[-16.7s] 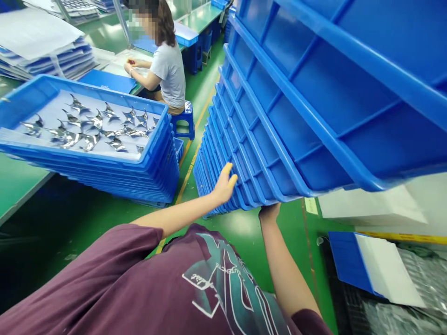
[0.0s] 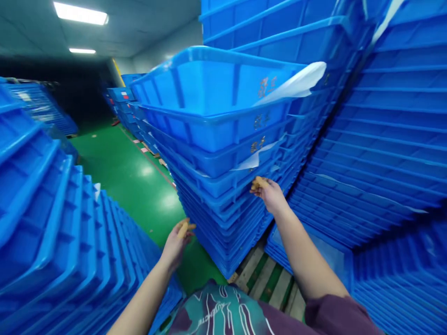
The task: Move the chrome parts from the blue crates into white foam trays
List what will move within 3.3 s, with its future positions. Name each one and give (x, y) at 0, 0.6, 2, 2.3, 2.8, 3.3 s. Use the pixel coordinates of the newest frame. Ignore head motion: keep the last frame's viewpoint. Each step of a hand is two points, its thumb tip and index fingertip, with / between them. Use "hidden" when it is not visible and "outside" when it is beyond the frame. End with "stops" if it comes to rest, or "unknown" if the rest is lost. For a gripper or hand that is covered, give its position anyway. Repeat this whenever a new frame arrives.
stack of blue crates with protruding white sheets: (220, 163) (235, 155) (234, 156) (230, 158) (230, 158) (225, 159)
left hand: (189, 221)/(189, 220) (196, 196)/(196, 190) stops
right hand: (257, 175)/(256, 184) (254, 163)/(258, 172) (264, 162)/(263, 170) (276, 150)/(276, 159) (273, 150)/(276, 154) (277, 149)/(278, 154)

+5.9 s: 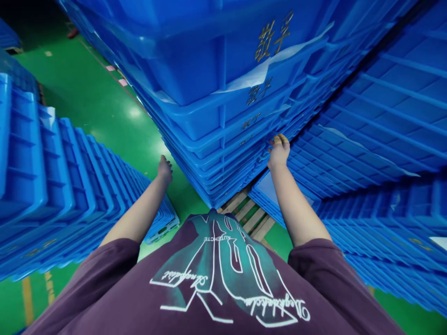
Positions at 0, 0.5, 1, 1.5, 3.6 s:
stack of blue crates with protruding white sheets: (217, 107) (227, 119) (223, 112) (228, 115) (236, 78)
left hand: (165, 159)/(171, 160) (198, 181)/(205, 185) (205, 188)/(212, 191) (204, 186)/(206, 189) (160, 133)/(158, 128)
right hand: (277, 135)/(278, 133) (255, 151)/(262, 142) (253, 156)/(259, 145) (254, 157)/(259, 147) (265, 148)/(272, 143)

